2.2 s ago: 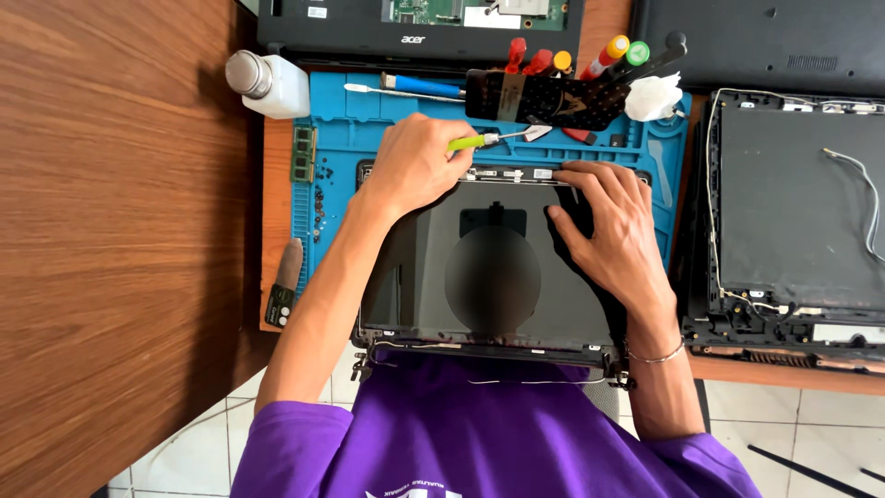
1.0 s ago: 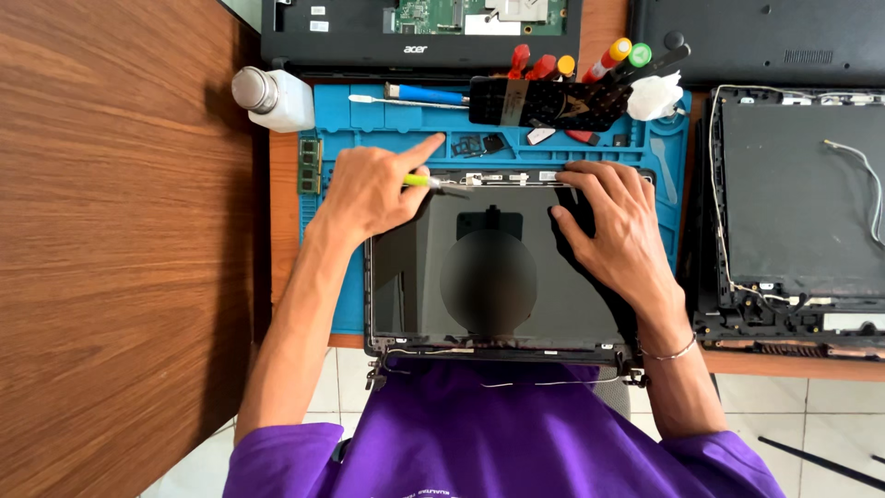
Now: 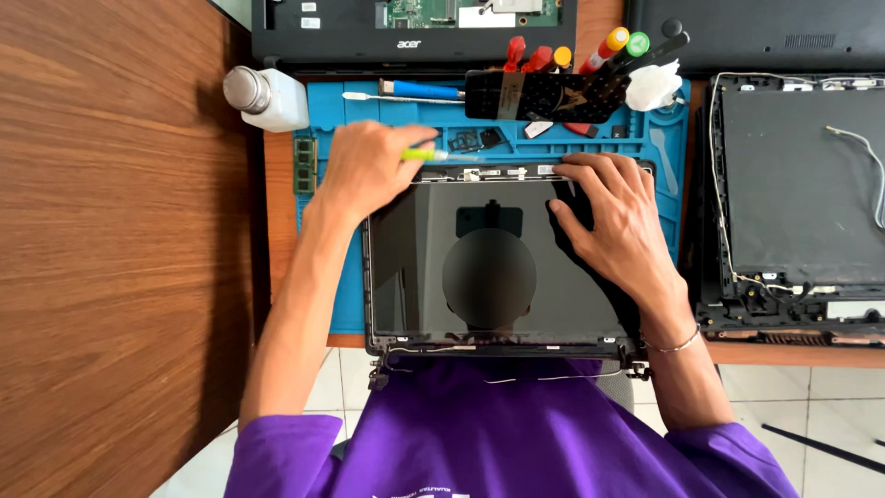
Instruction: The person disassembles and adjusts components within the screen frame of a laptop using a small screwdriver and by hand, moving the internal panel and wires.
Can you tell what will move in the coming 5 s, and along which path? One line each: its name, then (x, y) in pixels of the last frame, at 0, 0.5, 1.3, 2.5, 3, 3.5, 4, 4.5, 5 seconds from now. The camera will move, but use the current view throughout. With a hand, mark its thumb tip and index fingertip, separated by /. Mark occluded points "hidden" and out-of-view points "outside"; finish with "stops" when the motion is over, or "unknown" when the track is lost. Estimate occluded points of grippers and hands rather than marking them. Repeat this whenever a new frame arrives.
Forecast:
small green-handled screwdriver: (431, 155) (455, 144) (295, 273) (325, 187) (322, 147) (337, 151) (288, 237) (298, 258) (305, 265)
left hand: (428, 150)/(433, 135) (449, 143)/(456, 138) (303, 265)/(306, 256) (335, 186)/(330, 177) (329, 150)/(326, 145) (345, 152)/(344, 143) (304, 235)/(295, 219) (316, 258)/(294, 239) (317, 261)/(309, 245)
right hand: (554, 205)/(559, 169) (552, 205)/(557, 171) (495, 189)/(495, 138) (442, 224)/(430, 189) (445, 214)/(433, 179) (433, 182)/(425, 152) (426, 183)/(411, 159) (385, 219)/(370, 201) (381, 222)/(366, 204)

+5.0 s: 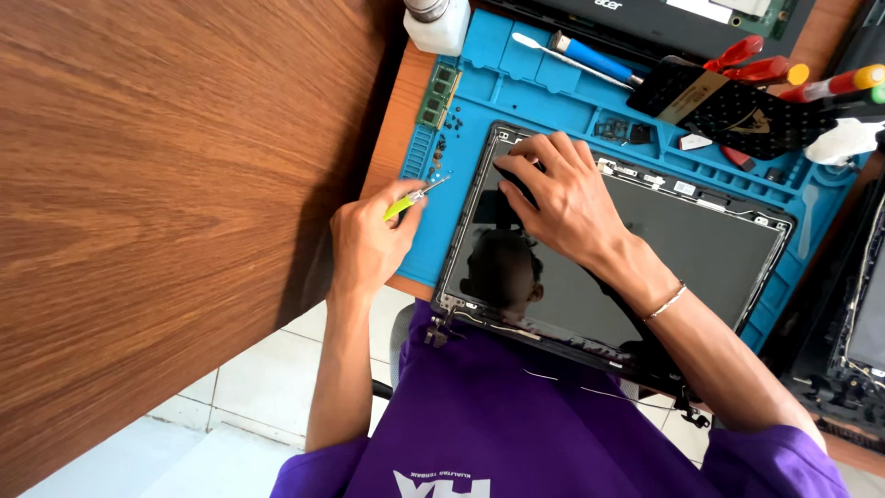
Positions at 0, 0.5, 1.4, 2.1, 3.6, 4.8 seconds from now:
small green-handled screwdriver: (409, 199) (413, 164) (396, 189) (397, 189) (441, 121) (434, 116)
left hand: (424, 200)/(421, 181) (427, 162)/(425, 148) (393, 196)/(392, 182) (394, 195)/(392, 183) (440, 126)/(437, 113) (432, 123)/(432, 108)
right hand: (506, 187)/(502, 162) (489, 158)/(490, 129) (467, 167)/(452, 151) (470, 167)/(456, 148) (504, 112)/(499, 86) (491, 97)/(491, 87)

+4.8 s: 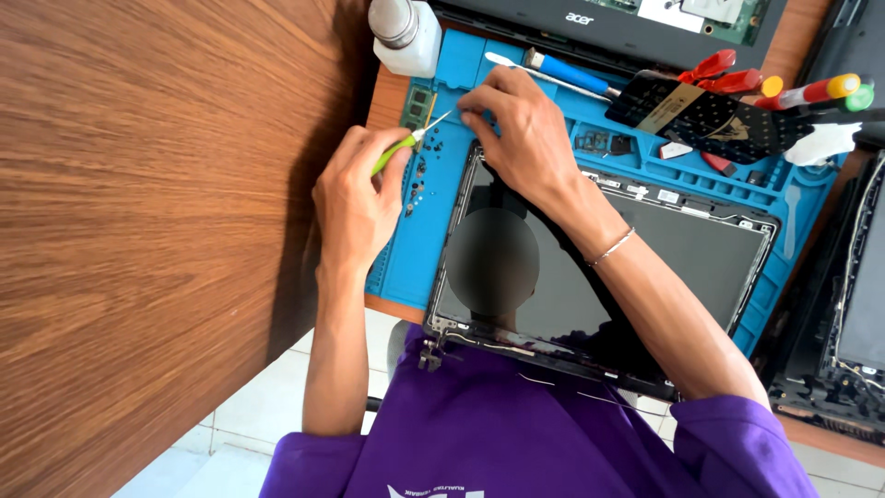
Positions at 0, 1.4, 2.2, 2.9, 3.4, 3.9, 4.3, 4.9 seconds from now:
small green-handled screwdriver: (408, 141) (378, 188) stops
left hand: (407, 149)/(406, 133) (373, 194)/(372, 180) stops
right hand: (466, 116)/(465, 106) (464, 114)/(469, 107) (431, 193)/(433, 179) (423, 194)/(424, 186) (453, 141)/(454, 137) (445, 172)/(441, 157) (427, 199)/(428, 188) (451, 138)/(457, 133)

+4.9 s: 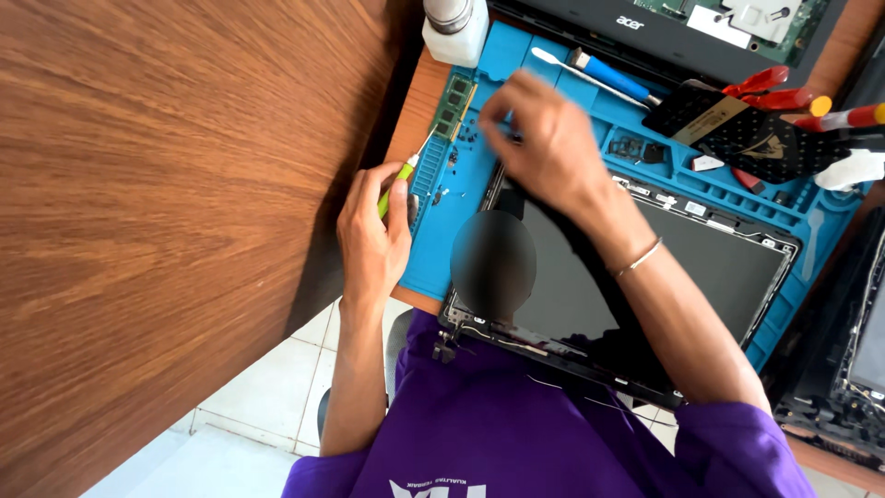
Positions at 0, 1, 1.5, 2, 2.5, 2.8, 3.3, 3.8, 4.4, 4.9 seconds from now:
right hand: (487, 127)/(494, 122) (466, 185)/(461, 172) (442, 203)/(445, 192) (447, 202)/(444, 193) (464, 178)/(464, 168) (504, 112)/(505, 105) (509, 106)/(508, 99) (456, 172)/(455, 163) (456, 170)/(458, 159) (500, 107)/(505, 100)

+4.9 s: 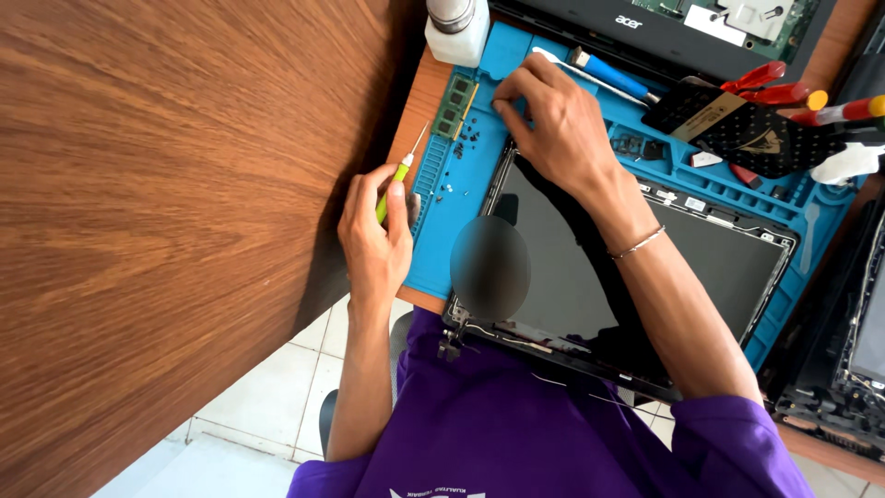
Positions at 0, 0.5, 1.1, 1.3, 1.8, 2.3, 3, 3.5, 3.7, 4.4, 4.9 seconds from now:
small green-handled screwdriver: (401, 172) (400, 171) (402, 172) (403, 173) (403, 171) (396, 181) (431, 175) (437, 179) (434, 177) (400, 159) (398, 165)
left hand: (397, 181)/(397, 166) (397, 180)/(397, 167) (399, 181)/(398, 168) (398, 182)/(400, 170) (398, 182)/(398, 167) (409, 190)/(404, 182) (432, 192)/(425, 184) (434, 198)/(431, 188) (433, 194)/(426, 185) (414, 179)/(410, 173) (410, 176)/(409, 176)
right hand: (500, 106)/(505, 100) (479, 200)/(484, 184) (465, 188)/(462, 175) (470, 175)/(478, 165) (474, 127)/(509, 129) (458, 189)/(465, 162) (465, 201)/(467, 180) (457, 190)/(467, 183) (524, 144)/(530, 145) (478, 190)/(477, 164) (447, 190)/(455, 185)

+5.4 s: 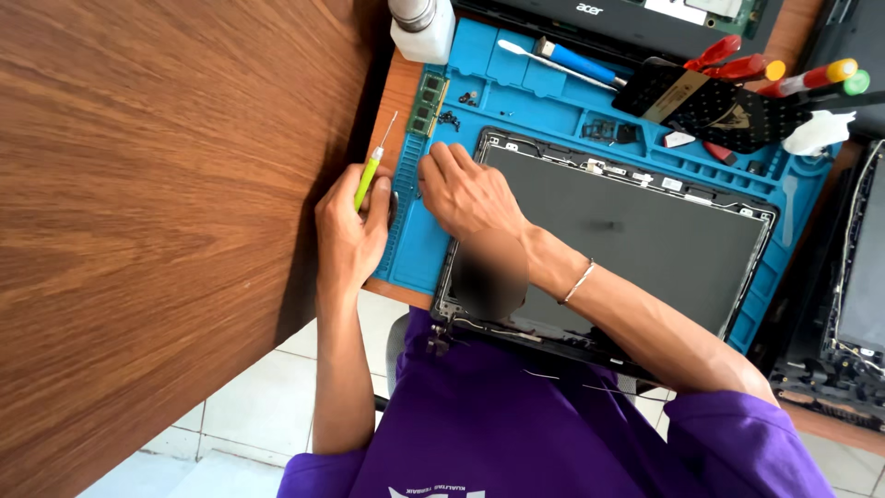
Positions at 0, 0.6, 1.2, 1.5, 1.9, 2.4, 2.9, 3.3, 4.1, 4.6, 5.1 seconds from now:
small green-handled screwdriver: (372, 166) (370, 166) (372, 167) (393, 178) (407, 195) (407, 191) (438, 186) (480, 103) (407, 180) (412, 170) (407, 172)
left hand: (386, 177)/(386, 178) (385, 176)/(385, 176) (387, 179)/(387, 179) (416, 200)/(400, 178) (419, 200)/(408, 189) (417, 195)/(408, 190) (418, 194)/(413, 189) (476, 123)/(461, 119) (407, 187)/(401, 179) (405, 181)/(392, 177) (403, 182)/(397, 172)
right hand: (425, 183)/(438, 179) (516, 99)/(516, 97) (515, 103)/(511, 87) (452, 183)/(449, 159) (431, 194)/(429, 183) (436, 177)/(445, 169) (508, 124)/(515, 117) (534, 121)/(531, 107) (522, 126)/(509, 108) (527, 127)/(518, 106) (530, 129)/(522, 109)

